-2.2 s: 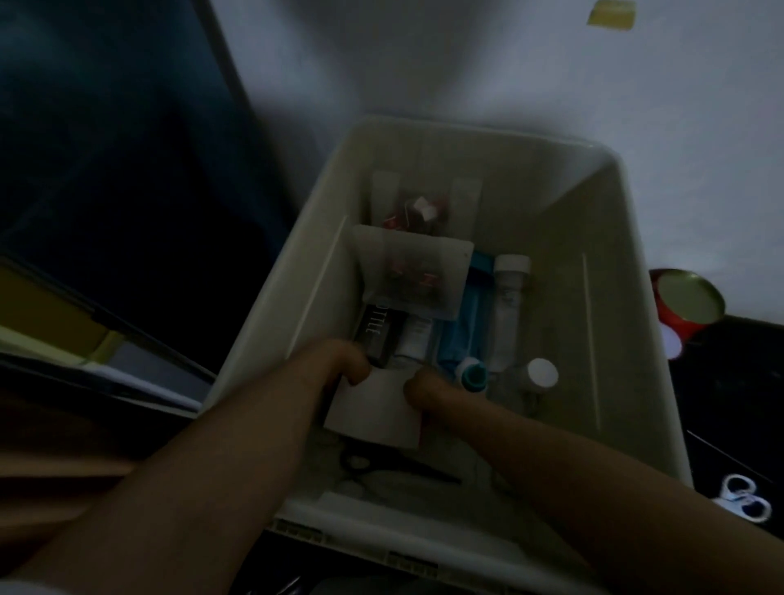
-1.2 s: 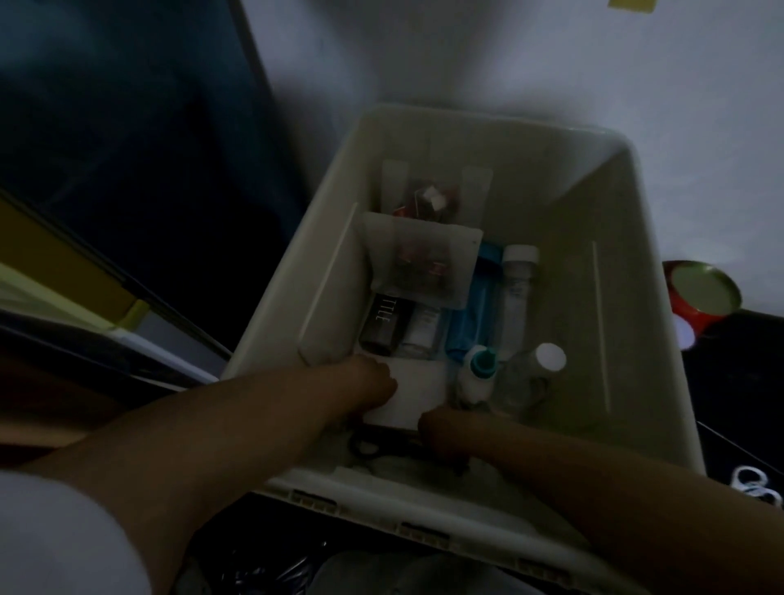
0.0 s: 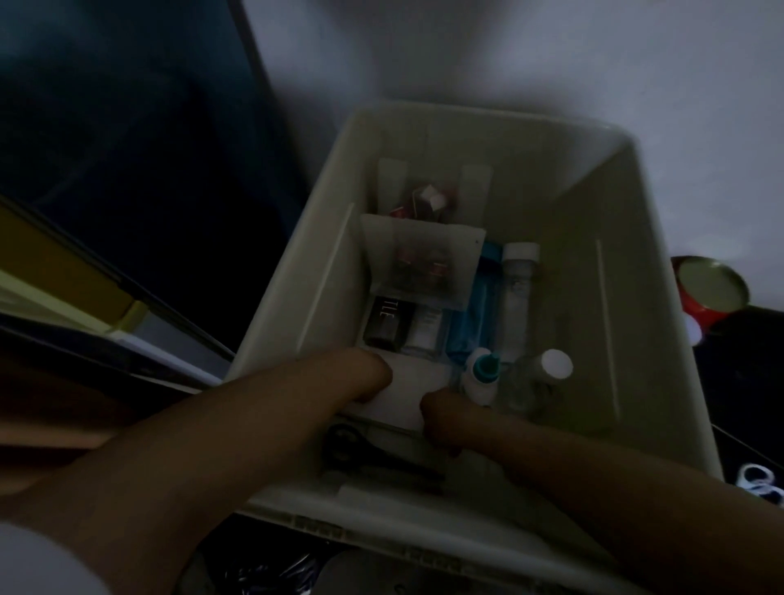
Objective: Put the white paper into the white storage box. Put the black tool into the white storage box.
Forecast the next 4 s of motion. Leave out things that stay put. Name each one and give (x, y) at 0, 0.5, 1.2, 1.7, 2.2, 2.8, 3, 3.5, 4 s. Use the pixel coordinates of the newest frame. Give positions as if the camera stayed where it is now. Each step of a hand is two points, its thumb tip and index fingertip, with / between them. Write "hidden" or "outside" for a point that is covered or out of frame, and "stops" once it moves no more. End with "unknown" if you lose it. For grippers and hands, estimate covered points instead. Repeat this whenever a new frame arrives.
large purple-handled scissors: hidden hidden hidden outside outside outside outside (768, 571) (778, 564)
right hand: (429, 437)/(434, 418) (424, 415)/(424, 407) (443, 293)/(446, 308) outside/(768, 214) outside (716, 590)/(683, 527) (695, 569)/(675, 541) outside/(783, 510) (758, 544)/(738, 505)

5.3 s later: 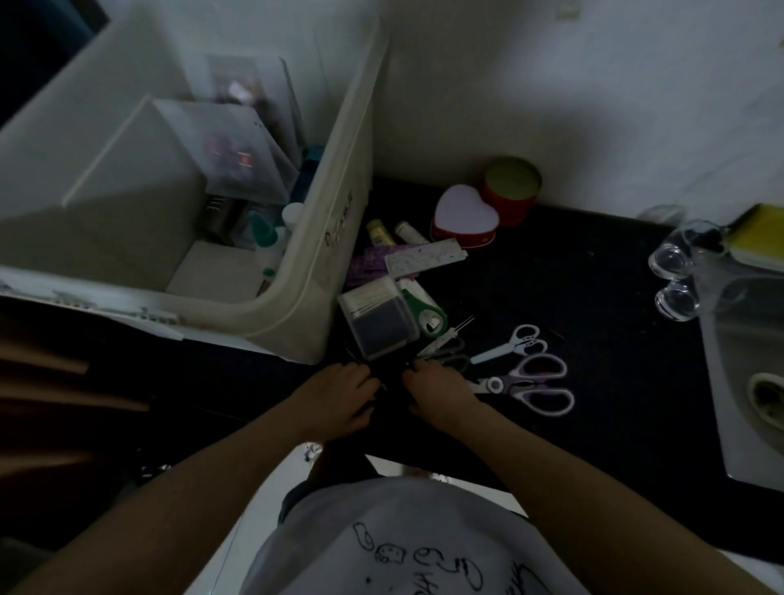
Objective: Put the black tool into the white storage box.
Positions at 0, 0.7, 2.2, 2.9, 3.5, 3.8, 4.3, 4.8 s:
black pen-like tool: hidden hidden (476, 197) (175, 129) (219, 292) (260, 321) (269, 335) (248, 319)
left hand: (368, 417)/(366, 400) (327, 425)/(347, 400) (459, 148)/(472, 162) (163, 108)/(177, 116) (201, 282)/(210, 283) (214, 273)/(225, 271) (219, 275)/(232, 273) (213, 218)/(231, 215)
right hand: (410, 394)/(408, 373) (407, 385)/(413, 367) (483, 214)/(469, 222) (202, 142)/(212, 150) (245, 307)/(258, 304) (280, 321)/(294, 318) (285, 325)/(300, 321) (243, 260)/(243, 261)

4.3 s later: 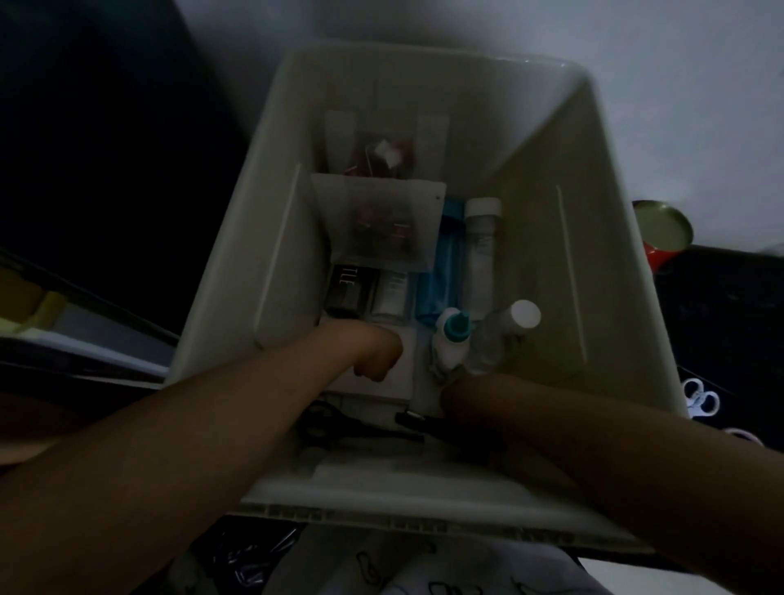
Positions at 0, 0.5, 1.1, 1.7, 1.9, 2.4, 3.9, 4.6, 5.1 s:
black pen-like tool: (435, 427) (457, 433) stops
bunch of black pen-like tools: hidden hidden hidden hidden hidden hidden (554, 427) (608, 401) (617, 379)
clear cotton swab box: (579, 396) (579, 396) (579, 396) (579, 396) (579, 396) (575, 390) (603, 368) stops
left hand: (384, 369)/(382, 358) (395, 312)/(397, 301) (680, 241)/(685, 223) (660, 388)/(648, 372) (649, 407)/(639, 398) (654, 380)/(645, 368) (542, 442)/(525, 436) (558, 440)/(544, 445) (614, 410)/(598, 404)
right hand: (454, 415)/(454, 402) (472, 377)/(450, 367) (766, 238)/(760, 229) (719, 376)/(702, 365) (713, 377)/(698, 361) (697, 357)/(679, 349) (608, 455)/(581, 430) (610, 414)/(600, 406) (616, 385)/(595, 369)

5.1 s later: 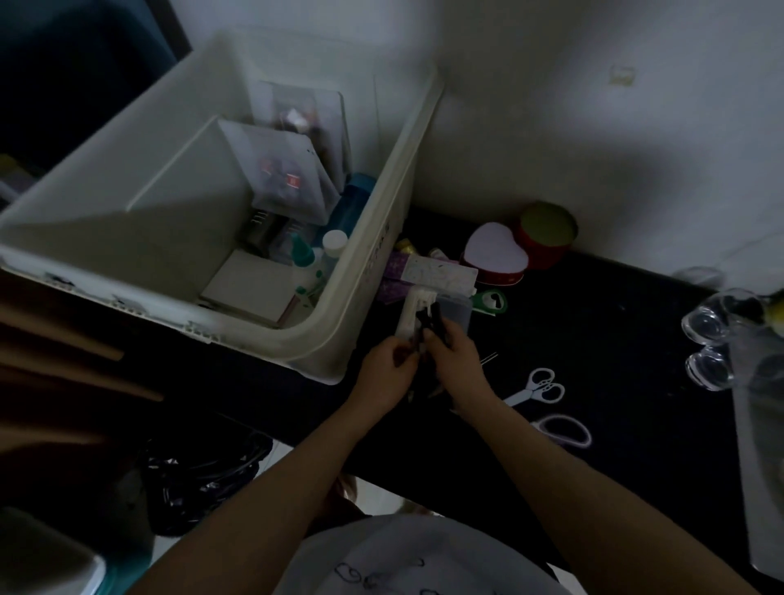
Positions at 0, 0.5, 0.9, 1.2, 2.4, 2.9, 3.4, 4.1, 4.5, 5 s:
bunch of black pen-like tools: (431, 326) (468, 257) (504, 194) (428, 137) (268, 317) (275, 328) (282, 338) stops
left hand: (419, 350)/(416, 348) (461, 275)/(470, 271) (500, 219)/(504, 219) (417, 162)/(433, 155) (265, 317)/(285, 311) unknown
right hand: (427, 330)/(421, 318) (473, 252)/(457, 246) (512, 163)/(491, 160) (450, 106)/(438, 102) (297, 312)/(314, 317) unknown

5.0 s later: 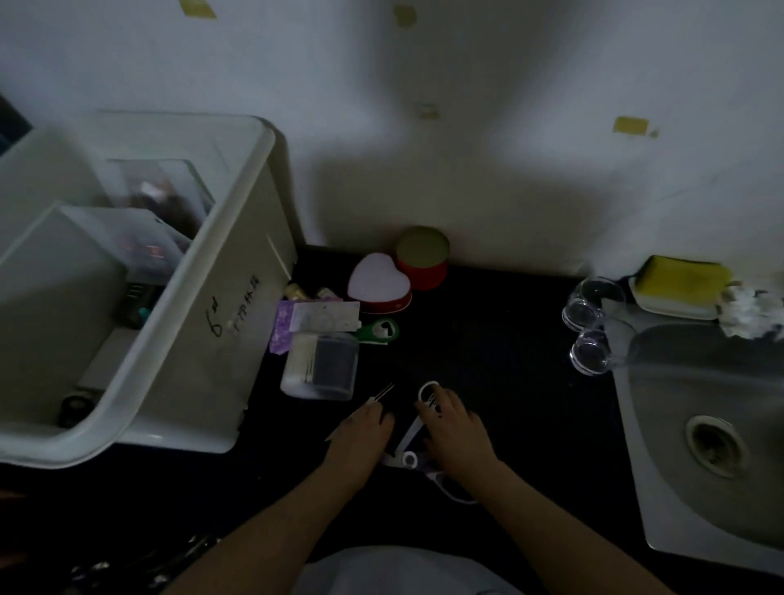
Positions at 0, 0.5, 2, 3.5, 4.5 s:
thin black tool: hidden hidden (280, 331) (175, 411) hidden
small white scissors: (419, 415) (451, 388) stops
left hand: (380, 430)/(387, 405) (393, 399)/(406, 384) (297, 351)/(296, 353) (153, 409)/(169, 399) (98, 294)/(96, 300)
right hand: (425, 434)/(415, 393) (459, 394)/(454, 359) (306, 388)/(301, 378) (169, 390)/(175, 396) (86, 300)/(119, 302)

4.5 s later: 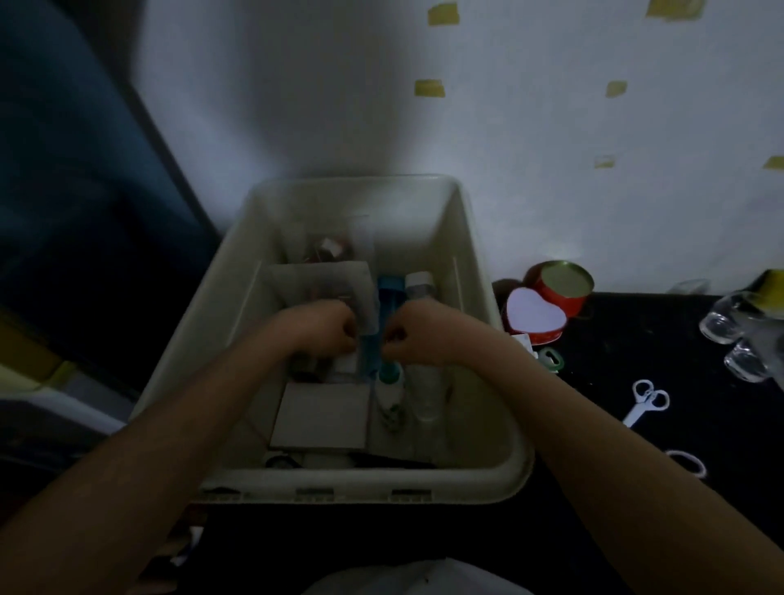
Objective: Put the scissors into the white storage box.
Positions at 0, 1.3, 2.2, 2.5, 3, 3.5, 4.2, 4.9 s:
large purple-handled scissors: (684, 464) (679, 484) (698, 386) (687, 294) (383, 295) (342, 442) (349, 462) (350, 464)
left hand: (356, 344)/(346, 350) (631, 478)/(621, 461) (632, 387)/(638, 378) (632, 270)/(623, 268) (347, 312)/(361, 313) (315, 436)/(323, 432) (309, 459)/(326, 441) (311, 438)/(325, 419)
right hand: (377, 347)/(387, 348) (672, 487)/(654, 446) (681, 394)/(694, 387) (648, 294)/(667, 279) (368, 237)/(365, 246) (359, 409)/(366, 405) (359, 435)/(361, 426) (351, 452)/(340, 440)

